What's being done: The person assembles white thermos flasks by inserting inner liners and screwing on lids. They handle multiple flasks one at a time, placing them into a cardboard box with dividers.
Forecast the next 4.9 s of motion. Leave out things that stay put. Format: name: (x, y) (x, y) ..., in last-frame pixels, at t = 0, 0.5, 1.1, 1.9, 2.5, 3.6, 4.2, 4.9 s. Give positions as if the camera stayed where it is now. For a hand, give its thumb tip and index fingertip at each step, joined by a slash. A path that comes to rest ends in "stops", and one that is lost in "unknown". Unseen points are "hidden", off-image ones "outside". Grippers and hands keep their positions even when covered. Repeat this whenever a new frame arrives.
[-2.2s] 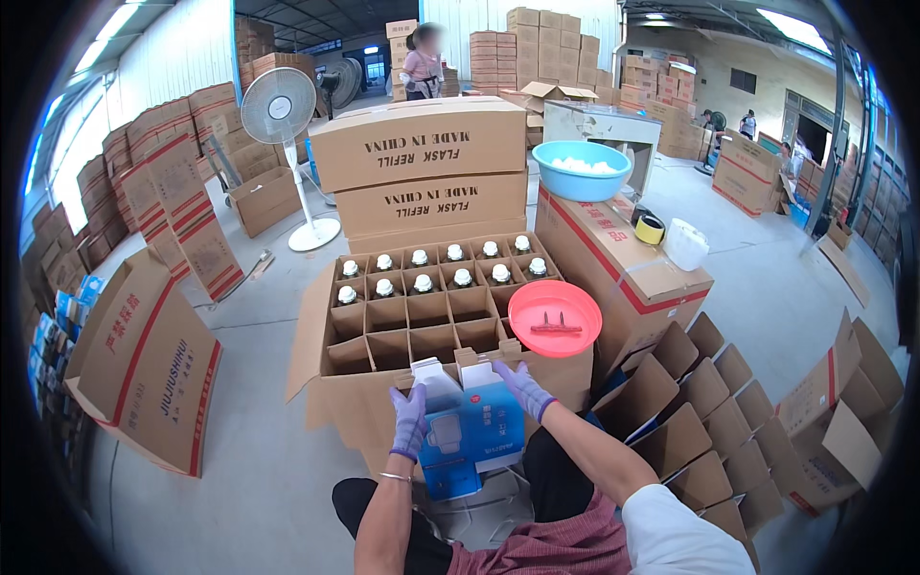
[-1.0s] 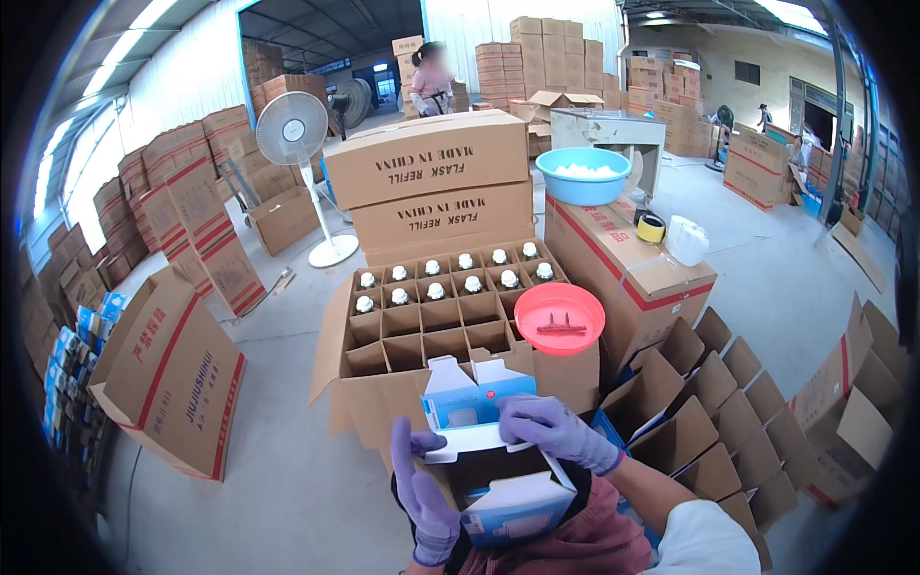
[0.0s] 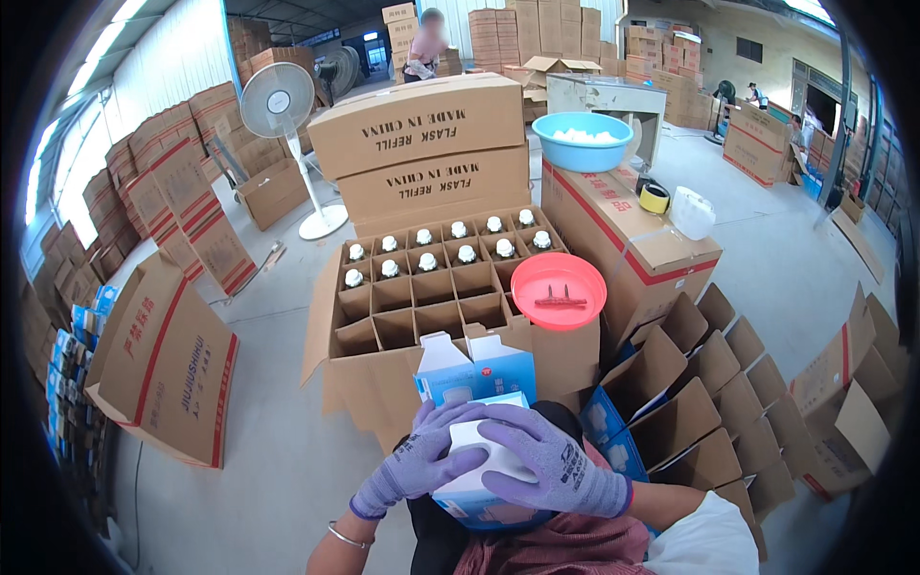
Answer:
blue product box: (489, 471) (474, 456) (476, 463) (673, 401) (666, 519) (635, 506) hidden hidden
blue product box: (474, 377) (474, 377) (474, 377) (474, 377) (474, 377) (474, 377) (477, 405) (467, 455)
left hand: (486, 457)/(479, 404) (473, 434)/(447, 371) (458, 428)/(464, 403) (531, 371)/(537, 380) (454, 388)/(461, 385) (411, 362)/(402, 363) (448, 429)/(447, 423) (526, 519)/(497, 420)
right hand: (499, 476)/(485, 431) (476, 488)/(481, 428) (513, 501)/(501, 468) (677, 467)/(671, 427) (611, 545)/(619, 551) (568, 406)/(576, 385) (531, 332)/(530, 327) (506, 430)/(503, 417)

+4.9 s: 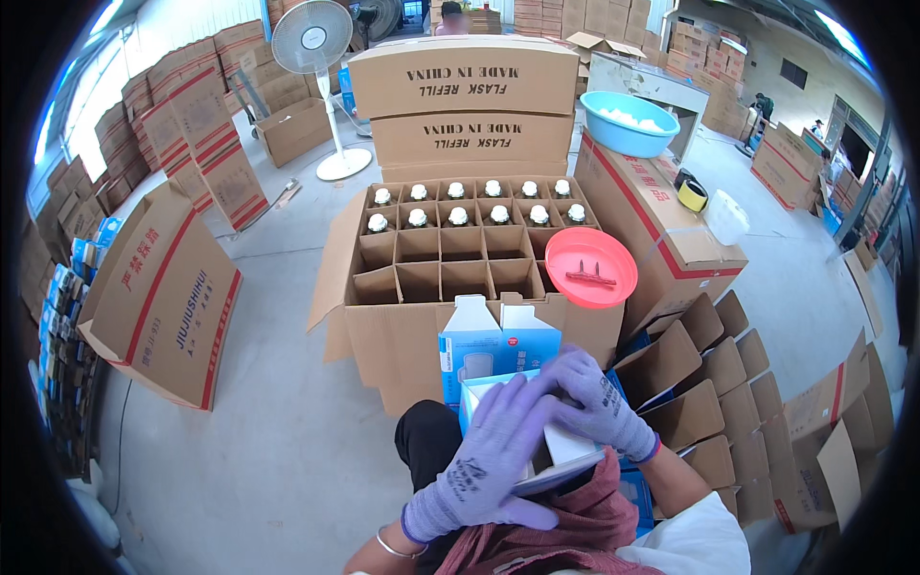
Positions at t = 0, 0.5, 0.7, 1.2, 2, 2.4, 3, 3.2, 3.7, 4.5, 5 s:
blue product box: (529, 431) (507, 416) (501, 420) (506, 419) (443, 224) (670, 415) (636, 509) hidden hidden hidden hidden
blue product box: (496, 352) (496, 352) (496, 352) (496, 352) (496, 352) (496, 352) (496, 352) (540, 356) (618, 323) (676, 438) (604, 431)
left hand: (566, 502)/(550, 394) (501, 386)/(474, 323) (491, 367)/(463, 334) (474, 366)/(487, 358) (291, 244)/(317, 239) (543, 349)/(538, 333) (441, 332)/(426, 326) (451, 317)/(434, 311) (461, 383)/(454, 362) (557, 517)/(573, 457) (469, 382)/(467, 347)
right hand: (544, 404)/(540, 390) (504, 467)/(504, 408) (485, 443)/(489, 383) (500, 456)/(498, 405) (646, 360)/(711, 288) (642, 464)/(652, 450) (602, 502)/(611, 499) (564, 332)/(582, 324) (568, 310)/(568, 302) (516, 404)/(510, 383) (473, 484)/(481, 425)

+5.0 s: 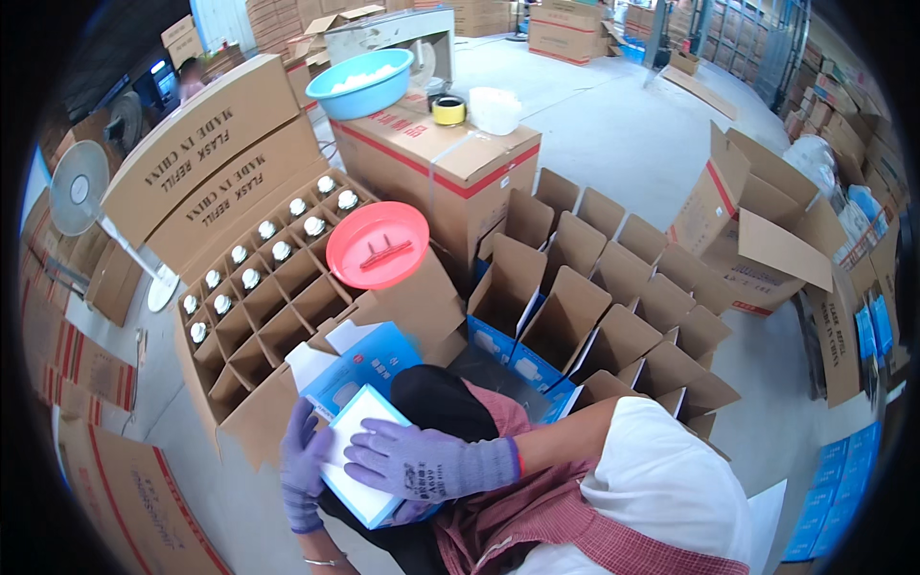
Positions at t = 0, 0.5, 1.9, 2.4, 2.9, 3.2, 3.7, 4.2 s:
blue product box: (356, 367) (356, 367) (377, 383) (376, 423) (381, 483) (382, 477) (365, 466) (280, 406)
left hand: (326, 432)/(310, 399) (330, 523)/(298, 445) (311, 368)/(298, 375) (414, 497)/(357, 430) (288, 555)/(242, 486) (359, 503)/(328, 449) (299, 447)/(301, 413) (259, 502)/(196, 462)
right hand: (393, 513)/(352, 465) (413, 498)/(356, 455) (387, 316)/(404, 296) (342, 334)/(335, 310) (359, 445)/(344, 438) (333, 436)/(312, 398) (378, 524)/(354, 485) (329, 376)/(312, 284)

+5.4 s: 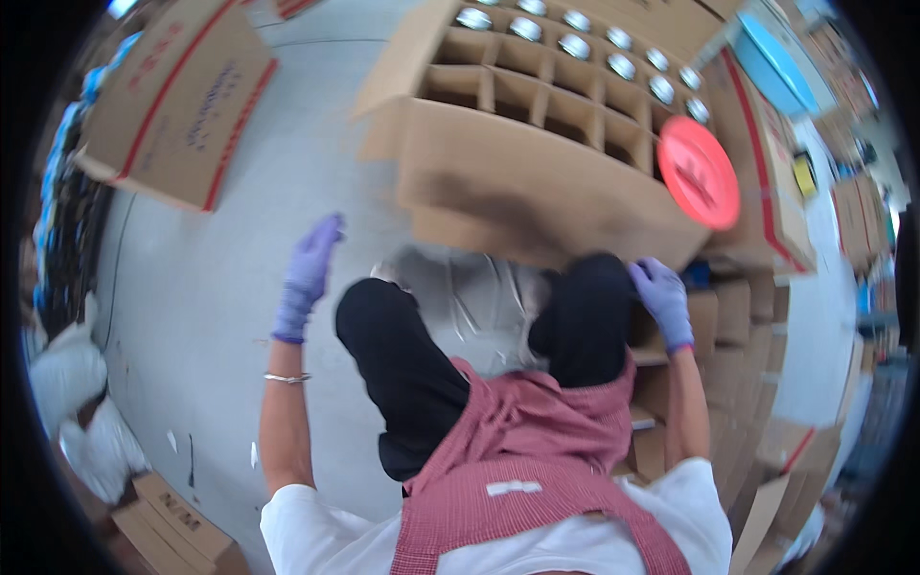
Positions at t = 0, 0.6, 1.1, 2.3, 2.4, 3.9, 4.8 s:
large red-striped cardboard carton: (180, 101) (180, 101) (168, 98) (189, 173) (186, 176) (289, 199) (278, 194)
left hand: (331, 226)/(338, 218) (134, 153)/(115, 151) (106, 138)/(95, 150) (171, 369)/(155, 355) (192, 378)/(167, 361) (225, 385)/(212, 378) (113, 328)/(112, 321)
right hand: (633, 266)/(638, 266) (427, 131)/(416, 112) (428, 125)/(410, 109) (234, 91)/(217, 76) (252, 96)/(237, 84) (375, 188)/(371, 190) (373, 195)/(368, 194)

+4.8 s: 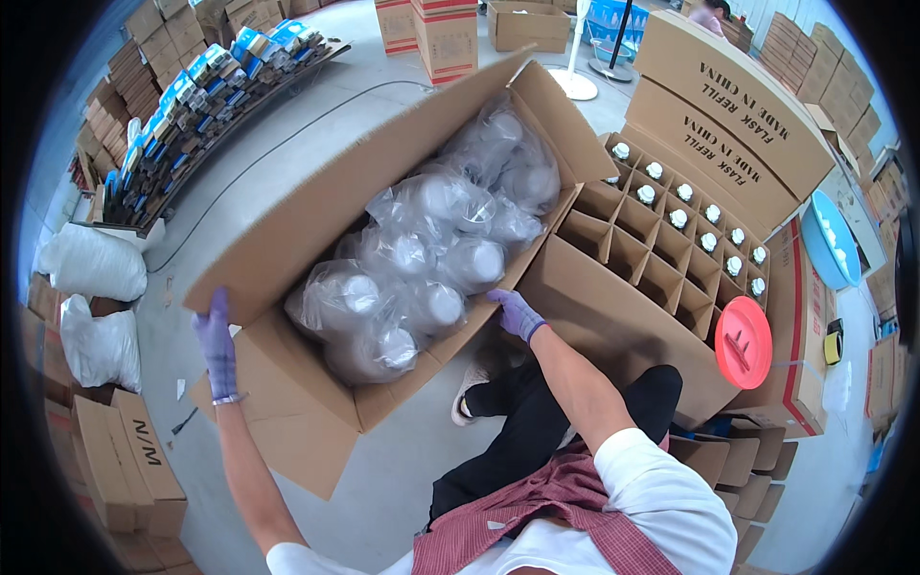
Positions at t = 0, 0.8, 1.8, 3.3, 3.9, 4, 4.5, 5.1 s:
large red-striped cardboard carton: (410, 259) (427, 239) (416, 269) (430, 259) stops
clear plastic bag: (333, 298) (333, 298) (333, 298) (333, 298) (364, 308) (356, 303) (440, 326) (547, 317)
left hand: (221, 290)/(217, 281) (289, 292)/(285, 257) (297, 279)/(299, 240) (364, 401)/(319, 400) (386, 325)/(354, 295) (376, 320)/(353, 302) (473, 340)/(467, 319) (389, 318)/(394, 277)
right hand: (488, 293)/(482, 290) (562, 180)/(581, 140) (479, 324)/(475, 311) (546, 337)/(549, 326) (528, 446)/(533, 440) (545, 423)/(553, 412) (549, 381)/(573, 323) (608, 302)/(617, 279)

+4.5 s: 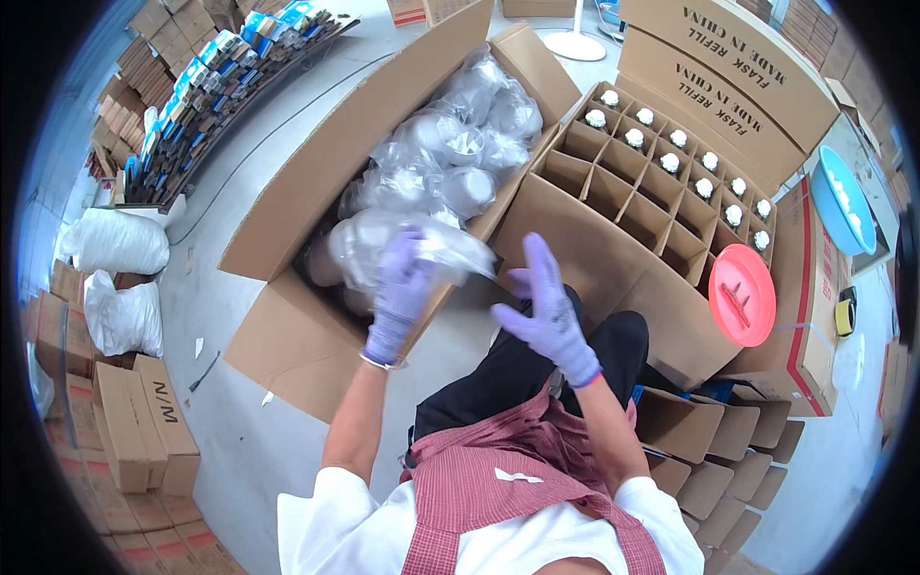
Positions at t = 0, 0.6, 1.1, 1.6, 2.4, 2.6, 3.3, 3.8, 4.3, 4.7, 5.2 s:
clear plastic bag: (410, 252) (511, 243) (421, 161) (663, 301) (694, 392) (682, 391) (701, 375) stops
white flask cup lid: (358, 231) (354, 238) (331, 296) (492, 296) (560, 319) (628, 339) (734, 287) stops
white thermos flask body: (336, 250) (336, 250) (336, 250) (336, 250) (336, 250) (336, 250) (336, 250) (338, 255) (589, 304) (574, 378) (576, 375)
left hand: (434, 260)/(431, 242) (372, 251)/(378, 213) (304, 300)/(309, 275) (457, 280)/(483, 269) (554, 308)/(557, 285) (630, 348)/(631, 302) (736, 305)/(739, 273) (367, 255)/(374, 224) (505, 322)/(512, 295) (585, 305)/(602, 301) (546, 293)/(571, 292)
right hand: (507, 304)/(529, 243) (576, 230)/(585, 208) (457, 177)/(470, 141) (682, 324)/(698, 309) (640, 373)/(645, 372) (630, 374)/(631, 375) (734, 355)/(742, 342) (607, 321)/(613, 296) (637, 316)/(655, 266) (597, 385)/(608, 353) (643, 366)/(647, 355)

